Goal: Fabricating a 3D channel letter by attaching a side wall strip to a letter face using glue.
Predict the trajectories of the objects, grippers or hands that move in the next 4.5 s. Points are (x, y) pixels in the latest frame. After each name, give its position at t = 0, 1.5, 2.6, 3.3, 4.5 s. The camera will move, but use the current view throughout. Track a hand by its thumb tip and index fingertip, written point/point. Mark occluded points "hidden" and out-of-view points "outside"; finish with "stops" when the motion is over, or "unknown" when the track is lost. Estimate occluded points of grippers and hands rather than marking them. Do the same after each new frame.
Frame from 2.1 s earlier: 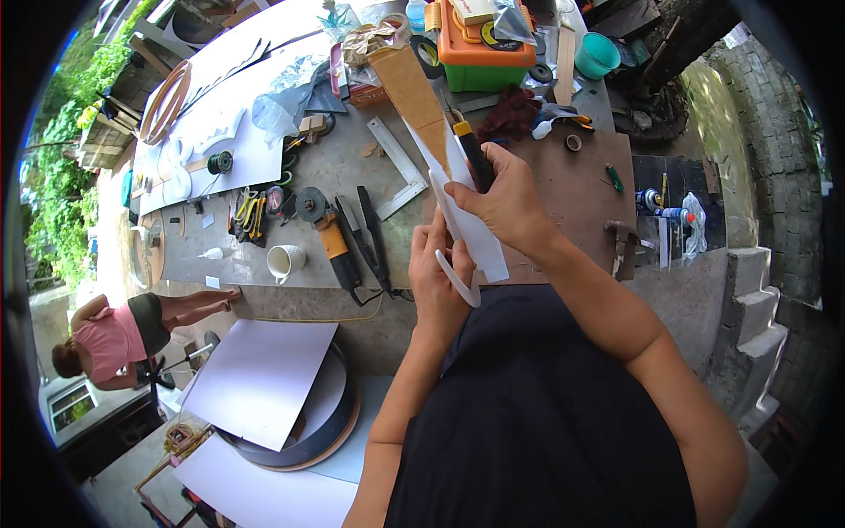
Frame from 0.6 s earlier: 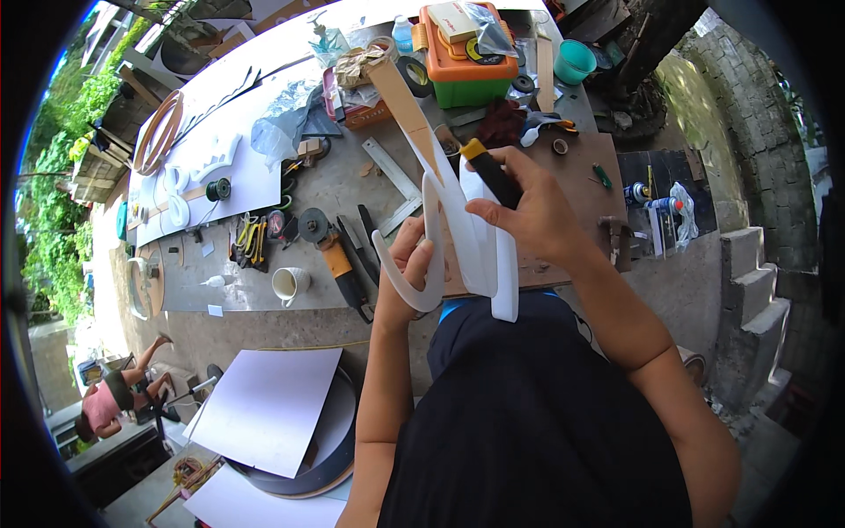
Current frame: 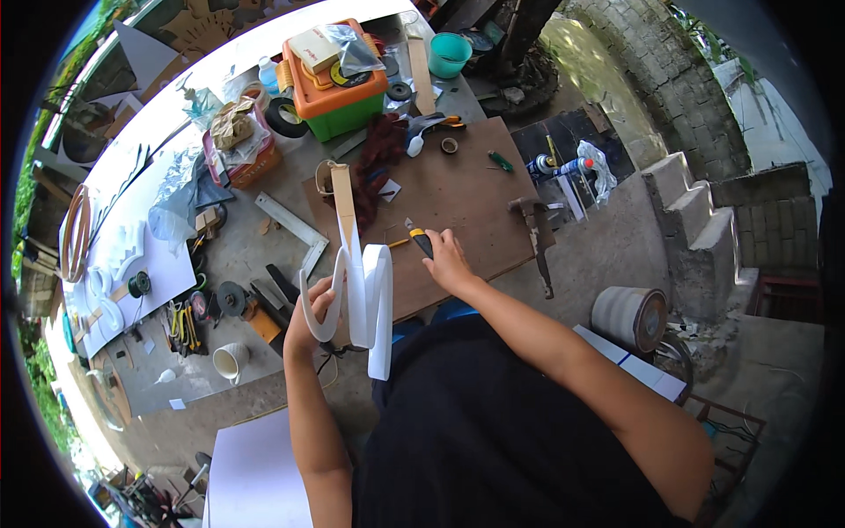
white channel letter with side wall strip: (357, 290) (387, 290) (395, 274) (398, 295) (368, 311)
thin metal rod: (572, 191) (572, 191) hidden (582, 180) (423, 290)
left hand: (331, 291)/(344, 280) (399, 310)/(377, 299) (394, 303)/(374, 288) (403, 318)/(381, 308) (378, 338)/(351, 322)
right hand: (424, 260)/(428, 231) (383, 265)/(389, 269) (568, 194)/(577, 184) (577, 191)/(579, 189) (493, 296)/(485, 291)

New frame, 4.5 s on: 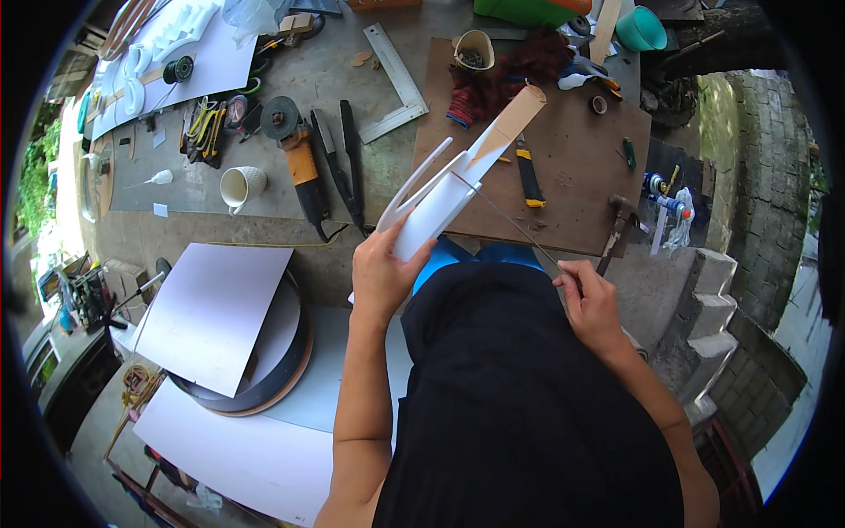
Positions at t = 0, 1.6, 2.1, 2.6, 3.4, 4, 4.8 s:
thin metal rod: (518, 228) (524, 240) stops
right hand: (566, 276)/(563, 266) (565, 282)/(561, 273) (568, 284)/(564, 276) (568, 288)/(565, 280) (568, 291)/(564, 281) (567, 289)/(563, 281) (574, 292)/(570, 282)

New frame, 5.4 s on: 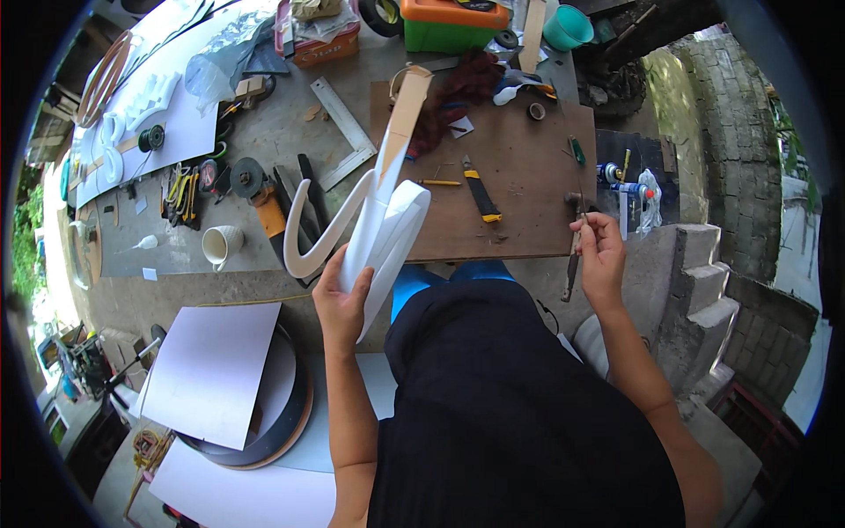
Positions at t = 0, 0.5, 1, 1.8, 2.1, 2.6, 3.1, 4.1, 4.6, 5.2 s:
white channel letter with side wall strip: (372, 234) (344, 235) (366, 225) (367, 230) (380, 221) (455, 210) (435, 214) (338, 218) (312, 236) (383, 202)
thin metal rod: (582, 205) (641, 209) (642, 216) (642, 216) (642, 216) (642, 216) (642, 216) hidden hidden hidden
left hand: (369, 270)/(351, 247) (352, 260)/(340, 239) (367, 255)/(354, 231) (368, 260)/(355, 238) (391, 258)/(362, 235) (449, 255)/(416, 223) (444, 258)/(408, 221) (353, 249)/(332, 228) (334, 267)/(318, 239) (406, 231)/(370, 206)
right hand: (585, 226)/(582, 219) (624, 218)/(626, 214) (615, 210)/(617, 206) (608, 210)/(618, 205) (623, 195)/(633, 197) (495, 174)/(508, 146) (450, 181)/(457, 156) (569, 110)/(580, 92) (498, 201)/(501, 195) (457, 172)/(467, 143)

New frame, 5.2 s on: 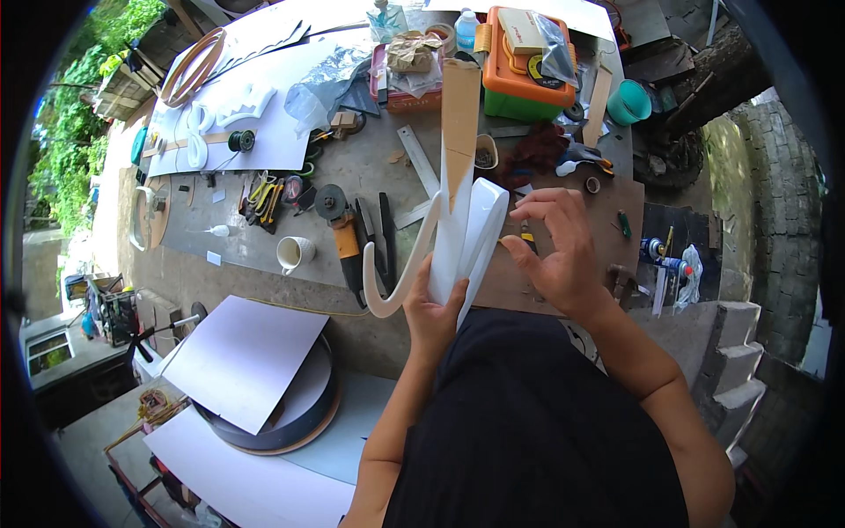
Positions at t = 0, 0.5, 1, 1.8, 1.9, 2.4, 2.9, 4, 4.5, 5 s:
white channel letter with side wall strip: (449, 251) (474, 255) (467, 259) (446, 258) (446, 258) (465, 250) (462, 258) (469, 262) (423, 269) (413, 281)
left hand: (464, 278)/(437, 251) (488, 286)/(462, 259) (484, 287)/(457, 259) (460, 280)/(452, 254) (460, 280)/(452, 252) (487, 281)/(466, 247) (487, 288)/(467, 250) (481, 282)/(475, 253) (426, 295)/(422, 272) (417, 305)/(415, 285)
right hand: (512, 241)/(523, 219) (478, 234)/(483, 206) (471, 236)/(475, 204) (576, 192)/(579, 182) (574, 204)/(576, 197) (468, 233)/(474, 212) (471, 234)/(475, 207) (477, 219)/(481, 201) (607, 171)/(604, 165) (600, 185)/(606, 178)

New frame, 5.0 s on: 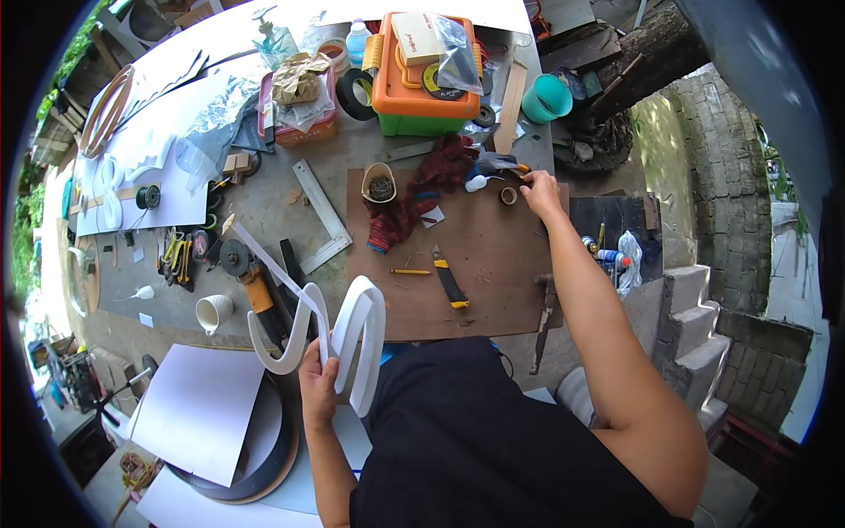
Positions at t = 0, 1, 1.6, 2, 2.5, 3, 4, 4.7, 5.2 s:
white channel letter with side wall strip: (327, 333) (343, 307) (323, 321) (320, 330) (328, 331) (329, 330) (323, 325) (327, 323) (330, 322)
orange and black long-nose pliers: (516, 169) (544, 238) (323, 366) (308, 373) (325, 357) (328, 349) (310, 345) (309, 344) (314, 339)
left hand: (335, 358)/(332, 334) (356, 332)/(337, 309) (340, 355)/(309, 331) (338, 360)/(309, 340) (350, 356)/(307, 332) (349, 352)/(306, 330) (346, 347)/(315, 327) (349, 346)/(315, 323) (351, 345)/(321, 319)
right hand: (521, 189)/(528, 180) (558, 249)/(544, 252) (409, 340)/(410, 316) (406, 347)/(400, 323) (413, 331)/(404, 309) (410, 320)/(411, 305) (398, 329)/(394, 312) (391, 320)/(394, 315) (397, 319)/(400, 314)

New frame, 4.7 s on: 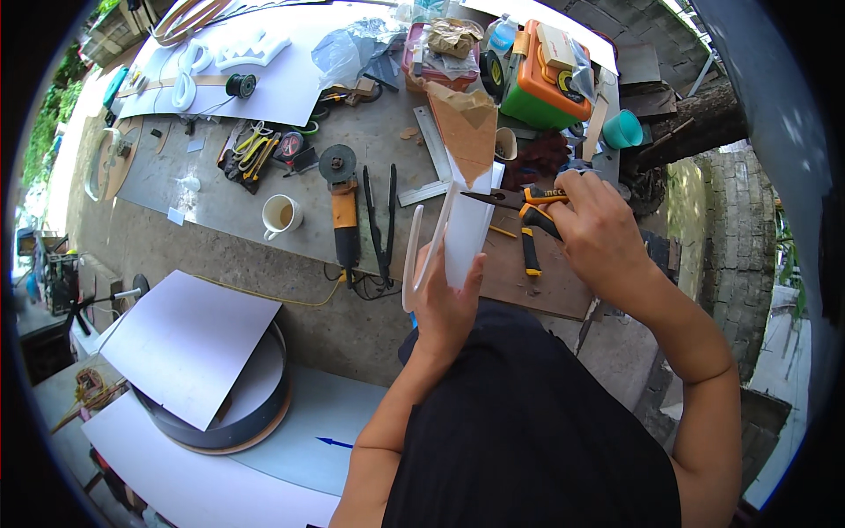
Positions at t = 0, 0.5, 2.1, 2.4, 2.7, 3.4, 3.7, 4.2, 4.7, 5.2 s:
white channel letter with side wall strip: (462, 231) (465, 231) (469, 275) (474, 278) (479, 275) (476, 268) (472, 278) stops
orange and black long-nose pliers: (526, 201) (530, 197) (568, 255) (565, 232) stops
left hand: (478, 258)/(447, 230) (484, 255)/(452, 228) (475, 280)/(472, 270) (479, 285)/(468, 277) (474, 294)/(471, 287) (446, 268)/(447, 247) (450, 267)/(451, 244) stops
right hand: (560, 219)/(563, 215) (567, 218)/(572, 214) (559, 271)/(569, 266) (538, 259)/(543, 244) (506, 267)/(512, 246) (498, 248)/(502, 237) (466, 245)/(463, 244) stops

